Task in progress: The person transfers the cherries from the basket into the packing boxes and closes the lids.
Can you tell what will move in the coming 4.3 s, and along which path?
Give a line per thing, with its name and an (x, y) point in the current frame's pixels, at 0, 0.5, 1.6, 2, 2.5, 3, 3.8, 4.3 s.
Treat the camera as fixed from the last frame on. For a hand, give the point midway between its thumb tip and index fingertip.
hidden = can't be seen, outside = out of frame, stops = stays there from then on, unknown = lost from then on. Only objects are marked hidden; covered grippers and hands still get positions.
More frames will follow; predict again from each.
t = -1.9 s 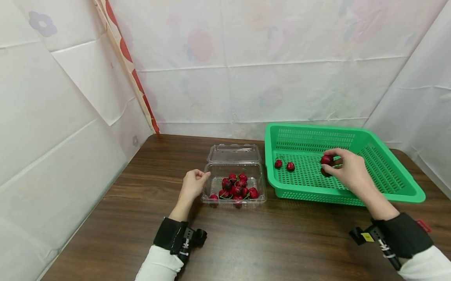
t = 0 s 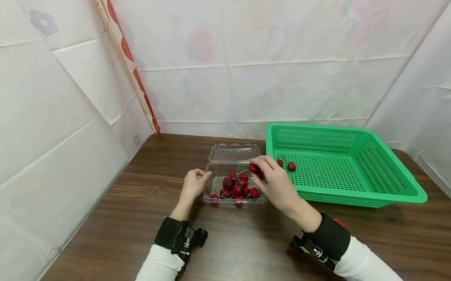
dark red cherry bunch: (256, 169) (247, 173) hidden hidden hidden hidden (255, 185) (255, 185)
right hand: (245, 169) (239, 173) (242, 181) (244, 181) (242, 180) (236, 180) (252, 174) (268, 166)

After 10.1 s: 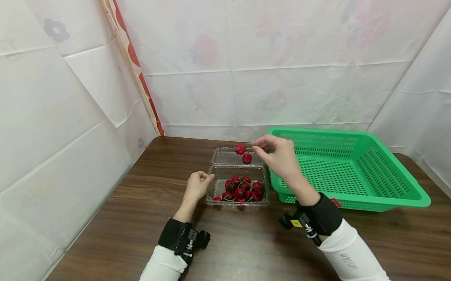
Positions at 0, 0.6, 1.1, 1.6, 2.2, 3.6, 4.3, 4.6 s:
pair of red cherries: (244, 154) (228, 165) (229, 173) (229, 178) (227, 182) hidden hidden hidden
clear plastic clamshell box: (237, 182) (237, 182) (237, 182) (237, 182) (237, 182) (234, 189) (233, 197) (233, 201)
left hand: (205, 178) (205, 178) (205, 178) (205, 178) (205, 178) (201, 185) (199, 194) (198, 197)
right hand: (248, 147) (229, 160) (226, 168) (226, 173) (224, 178) (242, 200) (258, 212) (256, 211)

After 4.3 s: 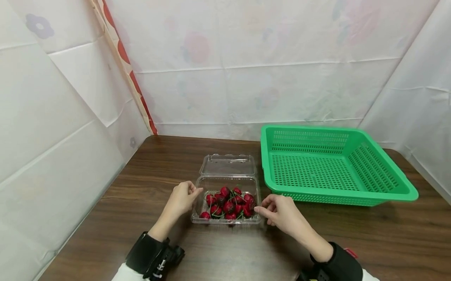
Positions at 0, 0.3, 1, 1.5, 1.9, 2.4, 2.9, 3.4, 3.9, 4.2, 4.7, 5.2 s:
left hand: (193, 193) (192, 196) (191, 186) (195, 170) (197, 171) (197, 166) (195, 162) (194, 167) (193, 173) (193, 174) (192, 177) (191, 180)
right hand: (252, 210) (251, 209) (252, 210) (252, 210) (252, 209) (252, 210) (253, 210) (253, 209) (254, 208) (260, 207) (256, 176) (249, 187)

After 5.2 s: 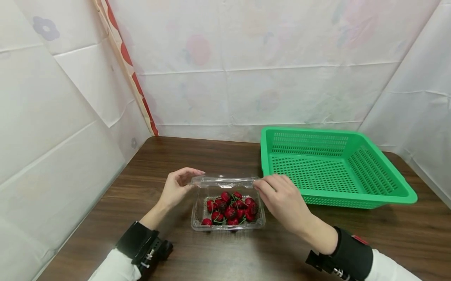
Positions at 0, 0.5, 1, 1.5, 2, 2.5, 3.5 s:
left hand: (192, 180) (190, 174) (220, 191) (225, 204) (224, 207) unknown
right hand: (249, 188) (250, 207) (253, 220) (254, 224) (259, 219) stops

